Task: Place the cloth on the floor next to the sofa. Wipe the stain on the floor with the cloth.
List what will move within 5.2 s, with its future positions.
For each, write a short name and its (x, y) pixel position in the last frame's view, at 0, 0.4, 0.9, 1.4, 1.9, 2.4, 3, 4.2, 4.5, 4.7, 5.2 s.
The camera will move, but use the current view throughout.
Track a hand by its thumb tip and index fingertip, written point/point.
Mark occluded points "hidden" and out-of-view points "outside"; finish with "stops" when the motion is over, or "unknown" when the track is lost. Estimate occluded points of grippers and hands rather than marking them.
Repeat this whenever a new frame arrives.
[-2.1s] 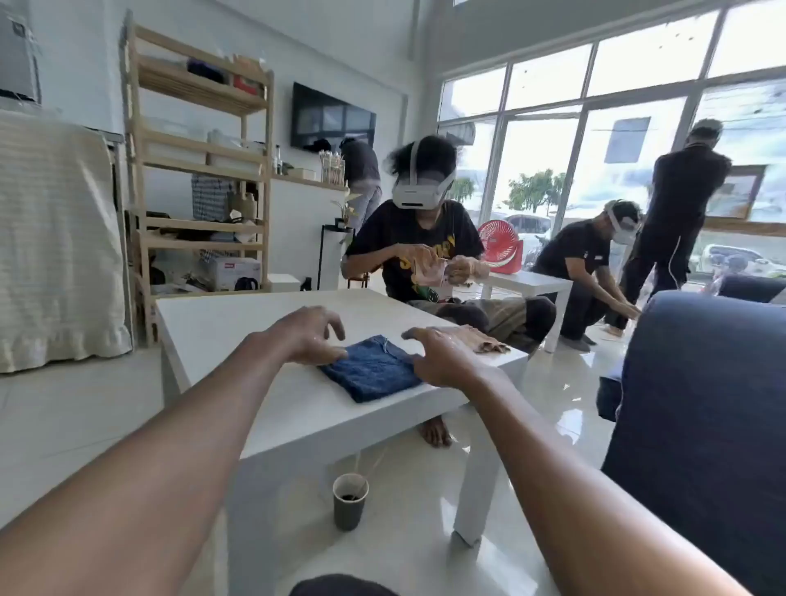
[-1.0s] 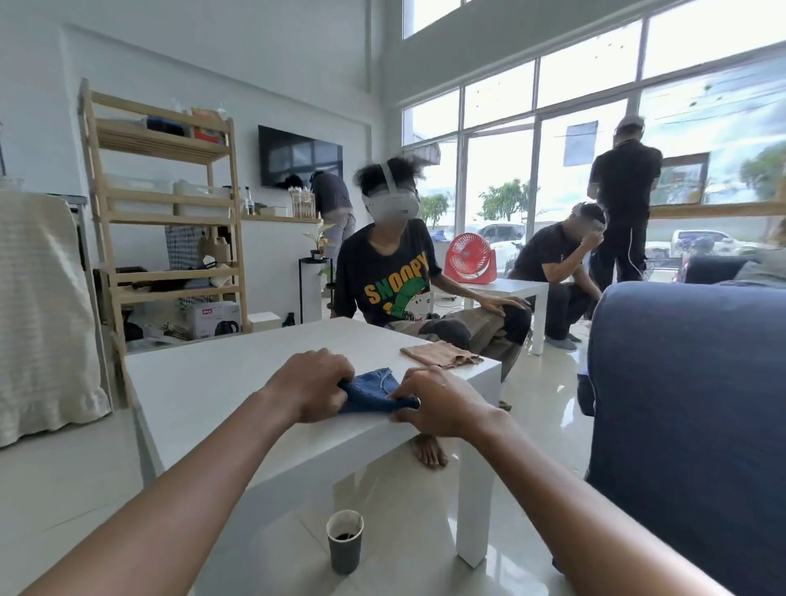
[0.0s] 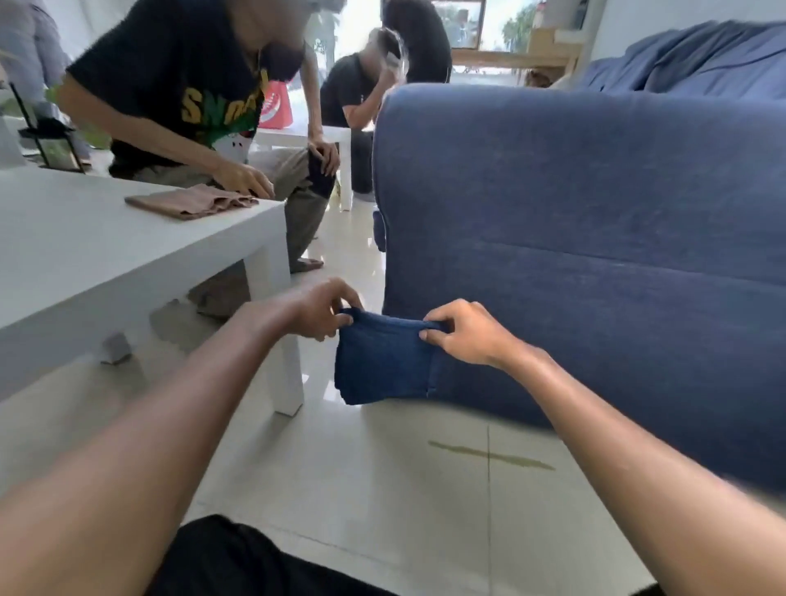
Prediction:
blue cloth: (388, 359) (477, 399) (477, 396) (456, 388) (447, 433) (444, 453) (457, 452) (457, 472) (464, 476) (454, 513) (474, 488)
left hand: (348, 317)/(360, 316) (445, 418)/(451, 382) (462, 389)/(455, 373) (424, 371)/(432, 366) (412, 444)/(422, 449) (392, 462)/(388, 432) (378, 467)/(370, 433) (377, 469)/(370, 437) (377, 469)/(371, 437) (371, 467)/(368, 437) (370, 466)/(368, 436)
right hand: (426, 332)/(435, 346) (485, 365)/(469, 369) (481, 365)/(469, 369) (481, 367)/(475, 375) (481, 455)/(468, 452) (438, 449)/(448, 421) (424, 443)/(444, 416) (421, 464)/(441, 433) (431, 466)/(453, 437) (419, 513)/(433, 472) (443, 476)/(464, 444)

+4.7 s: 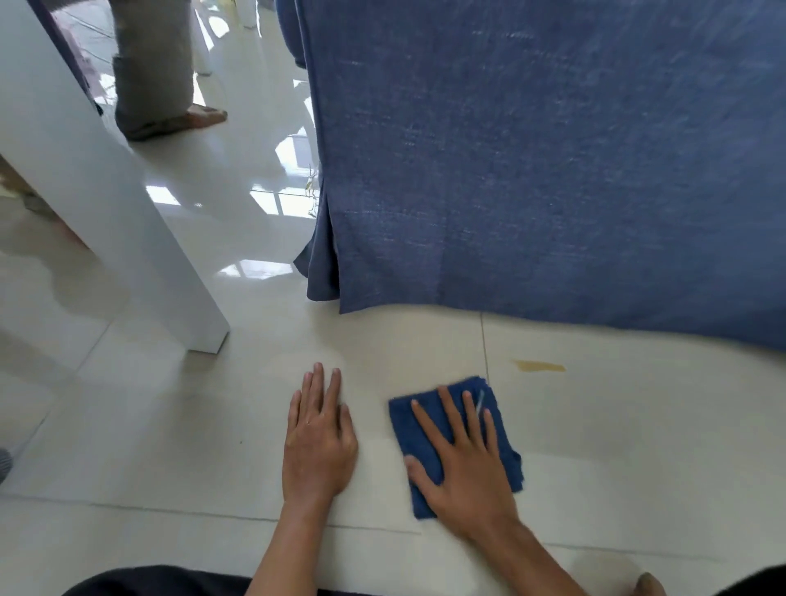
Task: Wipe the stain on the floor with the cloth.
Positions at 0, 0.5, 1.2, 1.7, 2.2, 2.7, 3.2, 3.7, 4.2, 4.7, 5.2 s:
blue cloth: (454, 447) (476, 411) (488, 423) (484, 399) (475, 418) (495, 436) (545, 437) (536, 390) (534, 398) (532, 399) (548, 408)
left hand: (340, 408)/(330, 368) (338, 406)/(330, 367) (341, 406)/(334, 368) (373, 405)/(361, 360) (372, 403)/(370, 363) (372, 404)/(369, 366) (377, 406)/(370, 368) (382, 407)/(373, 369) (381, 408)/(371, 372) (373, 410)/(367, 371) (372, 414)/(368, 371)
right hand: (410, 454)/(423, 401) (436, 401)/(459, 358) (448, 422)/(463, 371) (449, 393)/(463, 348) (443, 421)/(448, 372) (459, 435)/(467, 389) (517, 420)/(528, 383) (505, 371)/(526, 340) (495, 378)/(520, 345) (494, 385)/(511, 348) (514, 392)/(533, 355)

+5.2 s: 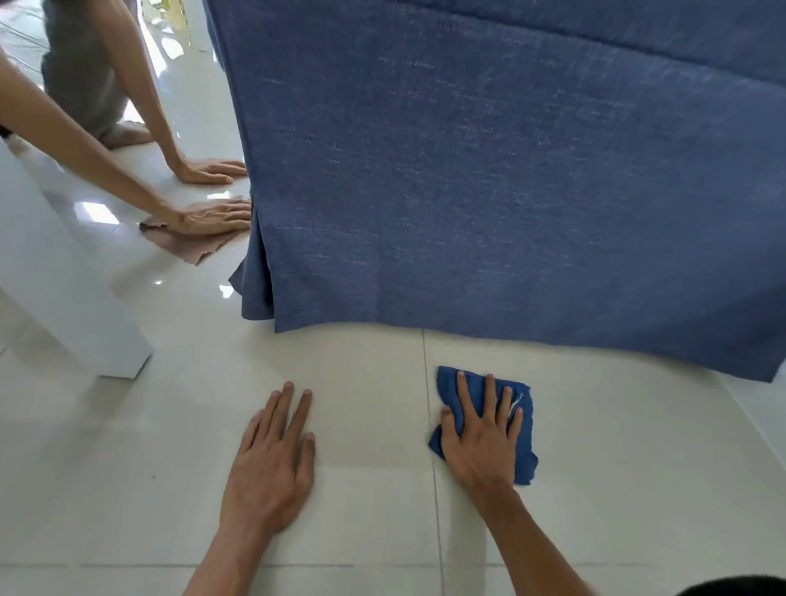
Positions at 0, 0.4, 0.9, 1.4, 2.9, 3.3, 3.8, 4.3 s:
blue cloth: (485, 424) (460, 447) (449, 439) (460, 429) (406, 427) (445, 409) (477, 440) (417, 422)
left hand: (305, 438)/(303, 392) (303, 434)/(305, 393) (319, 433)/(306, 389) (314, 431)/(305, 390) (291, 439)/(300, 392) (288, 432)/(286, 390) stops
right hand: (453, 409)/(471, 371) (431, 436)/(442, 394) (420, 423)/(424, 384) (428, 418)/(436, 379) (360, 421)/(382, 376) (404, 394)/(433, 360) (436, 425)/(457, 386) (373, 416)/(395, 374)

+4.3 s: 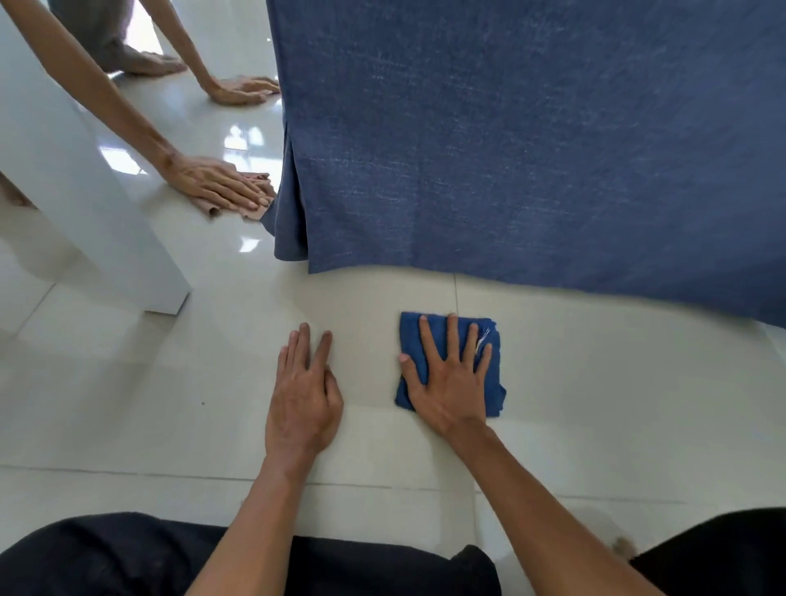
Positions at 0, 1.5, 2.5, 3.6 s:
blue cloth: (451, 364) (472, 368) (507, 370) (437, 352)
right hand: (407, 357)/(429, 317) (434, 359)/(447, 321) (474, 363)/(481, 323) (397, 342)/(415, 304)

